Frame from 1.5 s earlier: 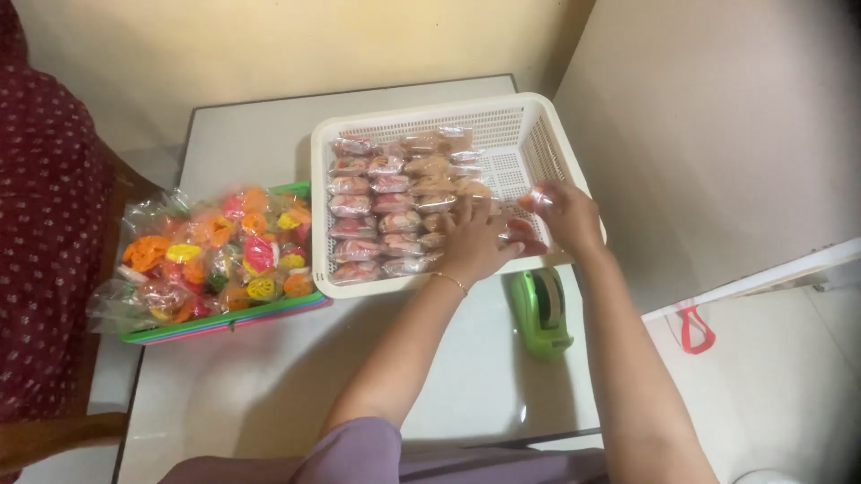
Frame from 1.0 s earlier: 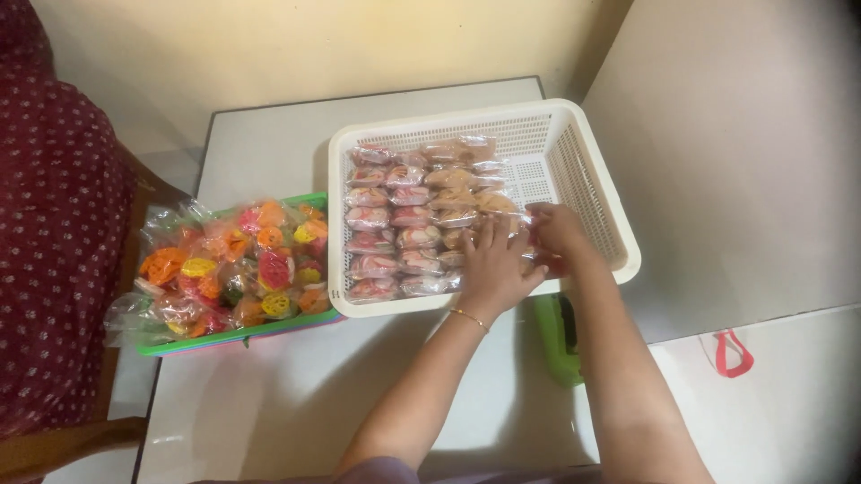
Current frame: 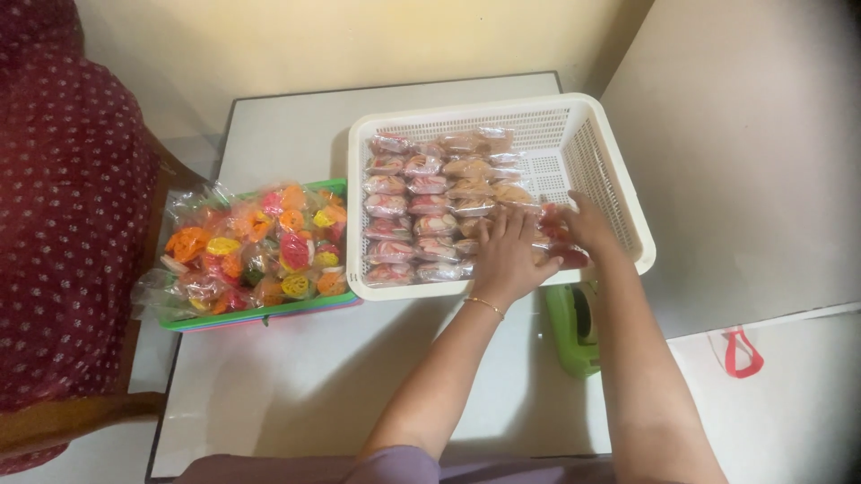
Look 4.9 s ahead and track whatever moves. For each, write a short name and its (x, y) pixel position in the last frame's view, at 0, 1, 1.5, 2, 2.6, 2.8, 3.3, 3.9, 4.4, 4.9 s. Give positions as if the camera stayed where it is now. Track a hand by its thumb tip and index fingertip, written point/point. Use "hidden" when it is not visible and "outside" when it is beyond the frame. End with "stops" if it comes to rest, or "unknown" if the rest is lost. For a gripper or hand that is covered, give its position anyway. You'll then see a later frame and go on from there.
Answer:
clear packet of colorful snacks: (223, 257) (242, 251) (250, 248) (218, 254) (376, 322) (377, 337) (377, 323) (384, 340) (353, 347) (350, 345)
left hand: (565, 260)/(531, 219) (202, 253)/(199, 235) (258, 244)/(252, 245) (214, 241)/(208, 246) (386, 332)/(385, 279) (411, 354)/(404, 294) (426, 336)/(413, 285) (399, 317)/(392, 275) (351, 284)/(360, 285) (331, 275)/(348, 282)
right hand: (557, 209)/(566, 195) (371, 222)/(362, 207) (280, 242)/(284, 236) (269, 230)/(278, 212) (418, 273)/(415, 270) (411, 317)/(412, 294) (406, 323)/(408, 308) (418, 304)/(418, 297) (402, 323)/(415, 320) (381, 320)/(382, 292)

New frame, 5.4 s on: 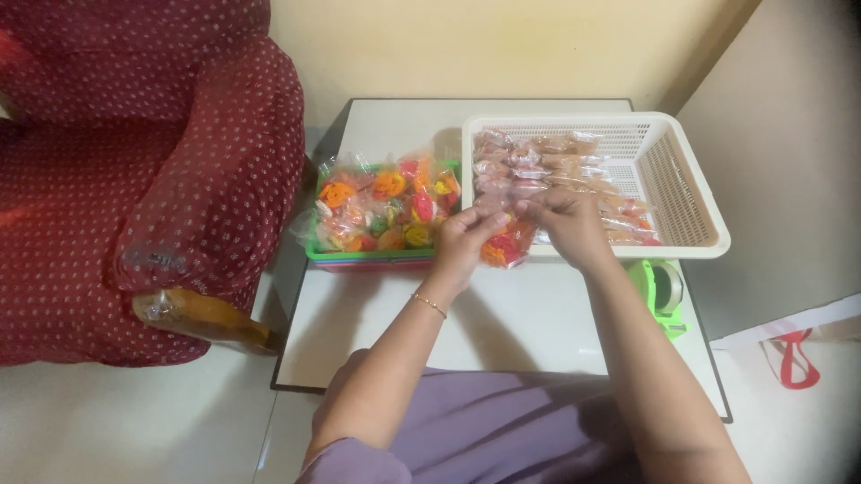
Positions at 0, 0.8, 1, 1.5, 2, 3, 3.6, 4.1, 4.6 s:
clear packet of colorful snacks: (504, 243) (516, 258) (514, 258) (517, 254) (519, 254) (496, 236) (496, 253) (490, 255) (492, 243)
left hand: (509, 216)/(503, 216) (527, 239)/(522, 227) (525, 237)/(521, 224) (525, 228)/(520, 215) (522, 222)/(510, 217) (490, 204)/(488, 203) (491, 205)/(488, 191) (490, 198)/(489, 187) (491, 190)/(488, 179)
right hand: (519, 207)/(520, 210) (530, 212)/(529, 204) (533, 226)/(533, 201) (546, 211)/(534, 205) (544, 211)/(531, 217) (493, 206)/(502, 215) (500, 220)/(500, 218) (500, 225)/(496, 208) (513, 218)/(500, 211)

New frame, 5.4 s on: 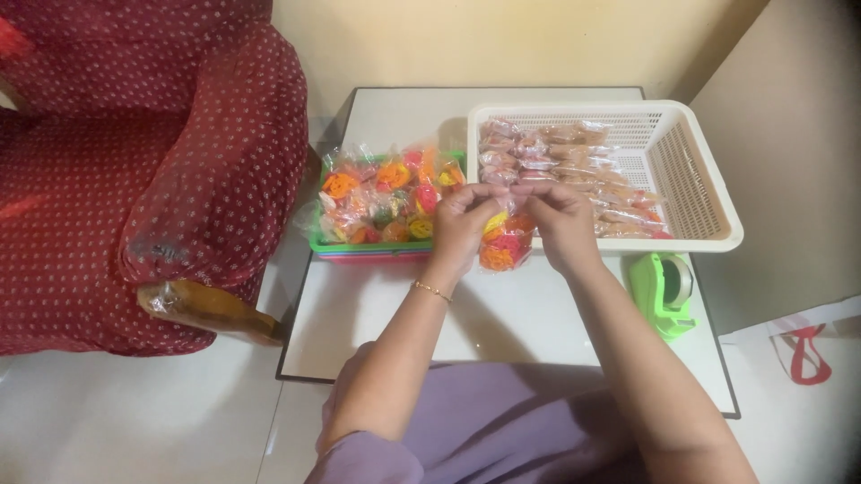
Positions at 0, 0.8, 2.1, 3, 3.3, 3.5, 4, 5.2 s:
clear packet of colorful snacks: (504, 239) (507, 235) (512, 228) (509, 220) (509, 207) (509, 208) (508, 206) (543, 215)
left hand: (509, 202)/(510, 190) (510, 209)/(507, 197) (515, 209)/(506, 190) (510, 207)/(505, 200) (508, 199)/(495, 172) (506, 194)/(501, 178) (507, 197)/(503, 179) (536, 201)/(532, 183)
right hand: (520, 200)/(515, 190) (526, 202)/(514, 198) (518, 198)/(515, 189) (516, 198)/(527, 172) (520, 194)/(516, 187) (514, 195)/(513, 185) (524, 187)/(514, 179) (667, 295)/(672, 294)

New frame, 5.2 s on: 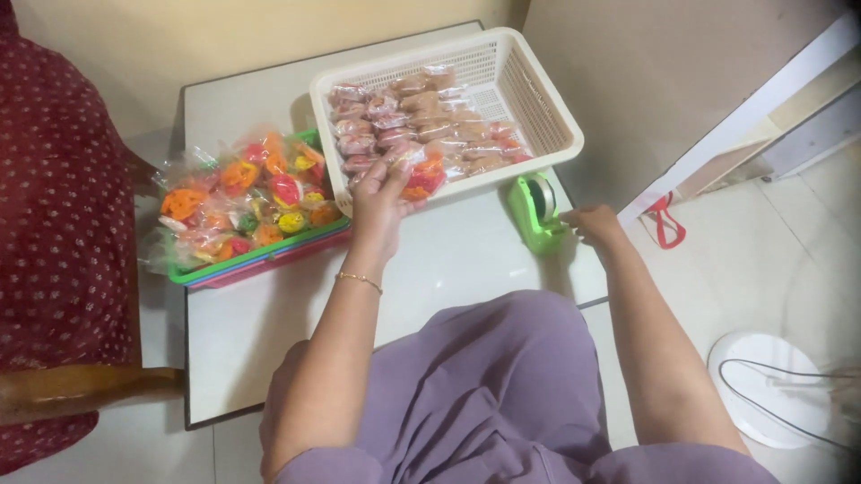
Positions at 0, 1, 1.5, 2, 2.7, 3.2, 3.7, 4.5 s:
clear packet of colorful snacks: (421, 173) (429, 179) (417, 178) (387, 170) (383, 169) (380, 171) (345, 157) (371, 161)
left hand: (407, 160)/(401, 143) (415, 163)/(413, 150) (404, 162)/(399, 146) (382, 168)/(375, 145) (387, 171)/(370, 141) (384, 171)/(369, 140) (340, 158)/(331, 133) (379, 165)/(349, 139)
right hand: (565, 217)/(570, 214) (572, 244)/(576, 239) (568, 243)/(571, 241) (451, 181)/(442, 165) (397, 167)/(410, 131) (391, 165)/(404, 139) (397, 166)/(407, 143) (389, 182)/(396, 160)

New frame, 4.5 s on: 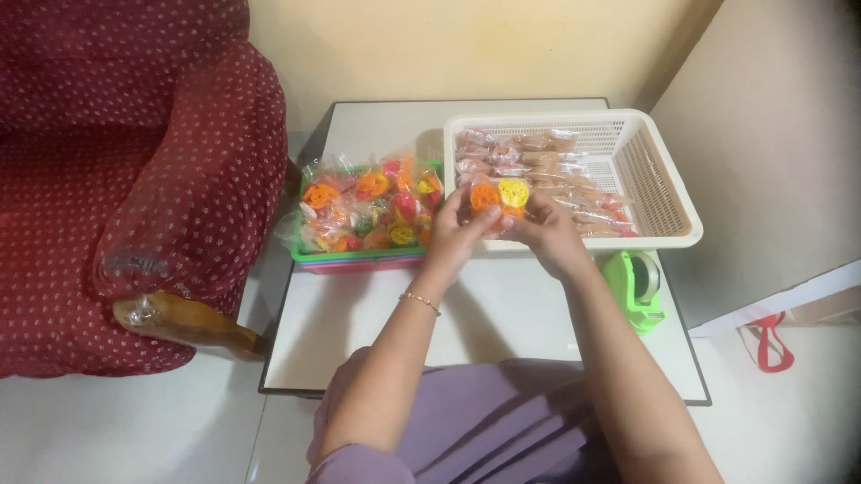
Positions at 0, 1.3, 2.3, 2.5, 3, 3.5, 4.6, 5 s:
clear packet of colorful snacks: (498, 202) (519, 191) (626, 179) (605, 180) (596, 185) (608, 188) stops
clear packet of colorful snacks: (429, 187) (429, 187) (429, 187) (429, 187) (429, 187) (429, 187) (442, 183) (493, 240)
left hand: (500, 206)/(473, 179) (496, 201)/(503, 191) (612, 227)/(594, 198) (611, 223)/(592, 195) (609, 222)/(590, 195) (547, 207)/(549, 191) (416, 191)/(411, 149) (504, 246)/(500, 215)
right hand: (500, 222)/(509, 205) (502, 212)/(519, 186) (614, 187)/(631, 174) (595, 192)/(603, 179) (595, 193)/(589, 179) (603, 155)/(607, 138) (475, 160)/(462, 156) (535, 200)/(522, 193)

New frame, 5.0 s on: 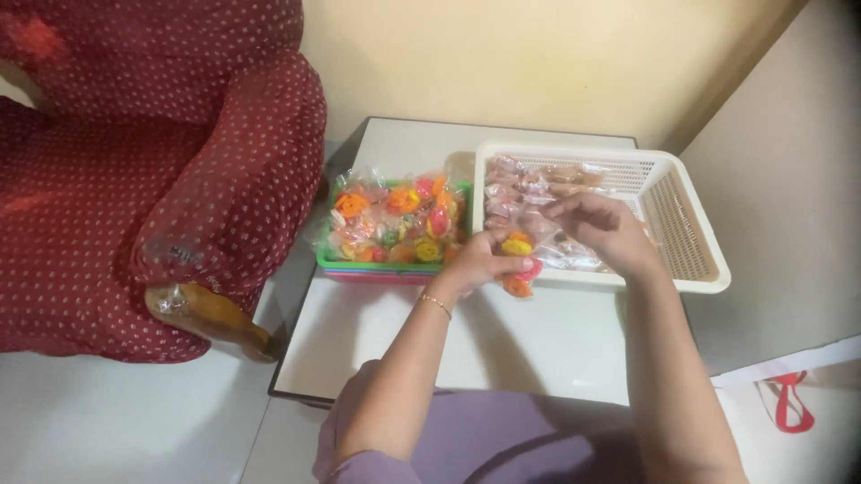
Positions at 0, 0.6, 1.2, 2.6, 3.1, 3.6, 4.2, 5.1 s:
clear packet of colorful snacks: (519, 261) (528, 261) (524, 258) (519, 249) (531, 245) (532, 249) (527, 259) (537, 269)
left hand: (530, 267)/(527, 237) (530, 233)/(527, 232) (525, 228)/(526, 228) (520, 219)/(515, 219) (538, 259)/(529, 223) (536, 236)/(530, 230) (525, 229)/(522, 230) (537, 240)/(535, 230)
right hand: (565, 225)/(552, 217) (557, 227)/(558, 221) (569, 230)/(567, 222) (541, 219)/(540, 223) (541, 222)/(545, 220) (538, 231)/(539, 227) (544, 237)/(543, 233) (567, 225)/(560, 219)

